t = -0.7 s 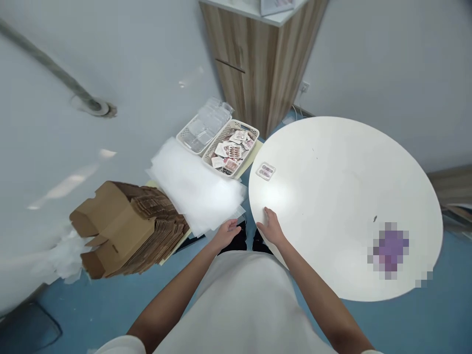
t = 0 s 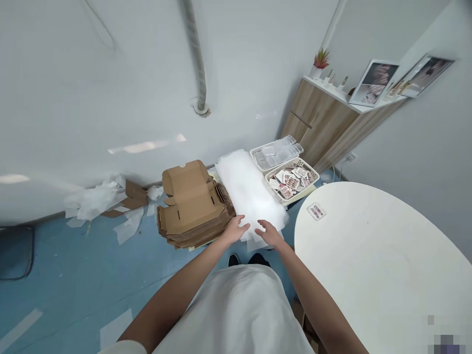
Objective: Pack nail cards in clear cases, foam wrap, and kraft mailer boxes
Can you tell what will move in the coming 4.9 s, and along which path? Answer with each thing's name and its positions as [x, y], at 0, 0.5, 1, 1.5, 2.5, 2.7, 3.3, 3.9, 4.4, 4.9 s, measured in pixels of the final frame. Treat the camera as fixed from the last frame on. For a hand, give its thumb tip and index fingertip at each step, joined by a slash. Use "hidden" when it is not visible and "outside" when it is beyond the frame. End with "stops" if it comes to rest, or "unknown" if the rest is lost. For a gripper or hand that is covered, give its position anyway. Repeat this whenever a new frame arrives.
white foam wrap sheet: [249, 193] [249, 193] [246, 189] [247, 185] [248, 188] [249, 194] [290, 246] [359, 304] [400, 316] [455, 312]
left hand: [251, 226]/[246, 218] [259, 207]/[256, 205] [257, 198]/[255, 199] [247, 197]/[249, 201] [242, 197]/[244, 203] [245, 201]/[247, 207] [285, 235]/[286, 234] [344, 274]/[336, 259] [336, 260]/[332, 247] [361, 258]/[365, 250]
right hand: [257, 231]/[258, 223] [259, 211]/[262, 202] [252, 213]/[249, 200] [258, 199]/[255, 193] [253, 197]/[256, 192] [256, 201]/[258, 195] [299, 247]/[298, 236] [352, 294]/[346, 278] [389, 320]/[382, 315] [409, 318]/[411, 304]

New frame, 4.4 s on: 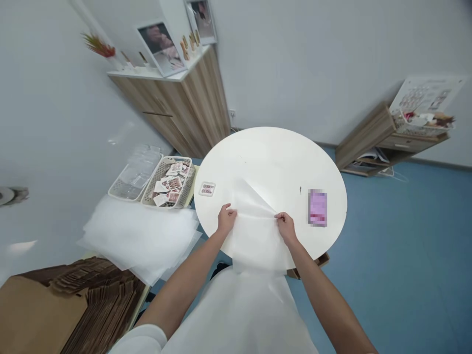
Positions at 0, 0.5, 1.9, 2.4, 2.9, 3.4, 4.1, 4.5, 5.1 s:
clear plastic case with nail card: [207, 189] [207, 189] [207, 189] [207, 189] [207, 191] [241, 206] [263, 219] stops
white foam wrap sheet: [256, 226] [262, 206] [261, 211] [264, 210] stops
left hand: [237, 213]/[231, 206] [248, 195]/[248, 186] [250, 228]/[249, 211] [209, 198]/[201, 188] [202, 193]/[204, 190] [231, 210]/[235, 205] [255, 227]/[256, 220] [257, 246]/[257, 234] [250, 236]/[254, 235]
right hand: [279, 219]/[276, 218] [284, 207]/[283, 197] [269, 224]/[272, 210] [225, 209]/[232, 201] [209, 195]/[215, 191] [247, 219]/[250, 209] [271, 236]/[266, 223] [263, 250]/[261, 241] [264, 240]/[263, 239]

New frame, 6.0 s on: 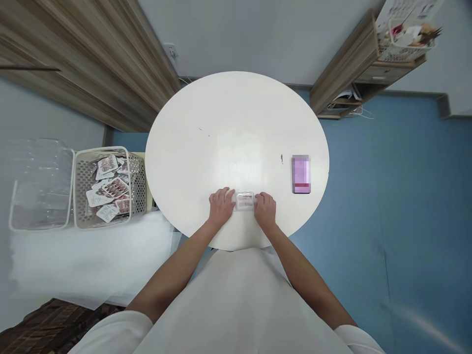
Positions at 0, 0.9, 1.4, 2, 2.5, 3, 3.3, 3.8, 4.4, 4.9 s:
clear plastic case with nail card: [245, 201] [242, 215] [239, 216] [235, 217] [236, 216] [235, 214] [234, 213] [233, 212] [235, 210] [237, 211]
white foam wrap sheet: [244, 185] [242, 188] [233, 195] [235, 192] [234, 192] [234, 196] [234, 201] [231, 199] [233, 198] [237, 200]
left hand: [233, 202]/[235, 194] [237, 224]/[239, 217] [232, 238]/[233, 232] [225, 215]/[225, 212] [219, 213]/[215, 206] [232, 229]/[235, 216] [234, 230]/[234, 223] [217, 211]/[216, 214] [216, 209]/[209, 214] [218, 208]/[214, 210]
right hand: [259, 203]/[255, 199] [246, 224]/[245, 212] [241, 236]/[242, 230] [242, 213]/[243, 209] [256, 209]/[256, 199] [242, 227]/[239, 217] [241, 229]/[242, 223] [245, 207]/[246, 205] [253, 207]/[254, 202] [255, 212]/[258, 204]

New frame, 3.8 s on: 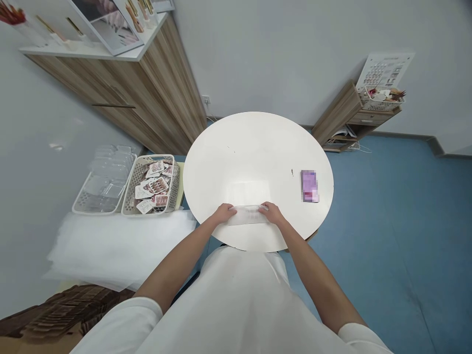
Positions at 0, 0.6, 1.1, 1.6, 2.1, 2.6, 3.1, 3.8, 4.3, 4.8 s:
left hand: [237, 212]/[234, 216] [235, 211]/[229, 214] [237, 211]/[233, 213] [236, 209]/[231, 205] [250, 225]/[255, 218] [251, 222]/[255, 215] [252, 221]/[256, 214] [259, 225]/[264, 212] [246, 218]/[234, 210] [247, 219]/[245, 220]
right hand: [260, 210]/[261, 210] [267, 212]/[268, 208] [269, 216]/[272, 210] [272, 217]/[277, 211] [269, 217]/[276, 209] [268, 214]/[270, 203] [271, 212]/[271, 210] [267, 208]/[264, 204] [264, 216]/[261, 207] [265, 223]/[261, 213]

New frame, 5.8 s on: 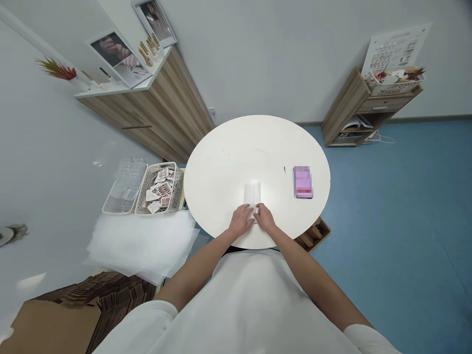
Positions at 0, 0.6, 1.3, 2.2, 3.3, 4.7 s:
white foam wrap sheet: [252, 201] [251, 207] [250, 205] [248, 205] [197, 187] [196, 188]
left hand: [253, 220]/[254, 211] [251, 231]/[252, 210] [245, 211]/[242, 208] [246, 216]/[245, 207] [195, 200]/[193, 190] [174, 251]/[177, 248]
right hand: [257, 215]/[256, 207] [259, 228]/[251, 213] [257, 211]/[256, 211] [253, 216]/[256, 206] [198, 199]/[206, 187] [198, 237]/[201, 234]

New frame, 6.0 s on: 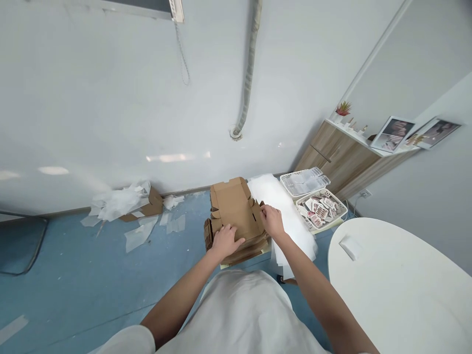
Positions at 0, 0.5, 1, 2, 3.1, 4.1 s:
flat kraft mailer box: [236, 209] [237, 207] [240, 206] [364, 262] [406, 342] [397, 333]
left hand: [244, 238]/[237, 232] [237, 234]/[236, 236] [239, 236]/[243, 236] [324, 260]/[316, 240] [377, 312]/[375, 304] [370, 326]/[387, 331]
right hand: [263, 213]/[260, 211] [249, 237]/[249, 234] [265, 223]/[274, 206] [423, 322]/[418, 305] outside outside

